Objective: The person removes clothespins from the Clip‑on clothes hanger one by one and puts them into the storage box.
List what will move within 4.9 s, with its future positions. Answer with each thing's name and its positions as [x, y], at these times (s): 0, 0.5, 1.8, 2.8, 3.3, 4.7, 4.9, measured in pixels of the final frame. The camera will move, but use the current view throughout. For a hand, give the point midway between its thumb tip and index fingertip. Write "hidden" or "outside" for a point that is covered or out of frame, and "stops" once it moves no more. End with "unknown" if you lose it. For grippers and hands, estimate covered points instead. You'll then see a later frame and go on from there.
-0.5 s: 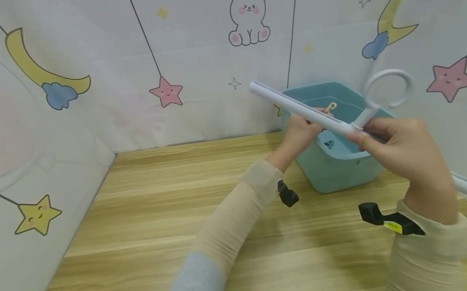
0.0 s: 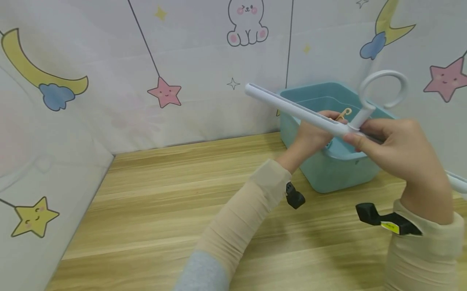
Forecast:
white clip-on clothes hanger: [351, 133] [352, 133] [339, 137] [284, 167] [268, 188] [254, 223] [253, 222]
left hand: [338, 120] [337, 121] [281, 132] [219, 158] [210, 164] [204, 172] [204, 173]
right hand: [343, 137] [344, 137] [329, 143] [280, 172] [263, 193] [253, 229] [254, 228]

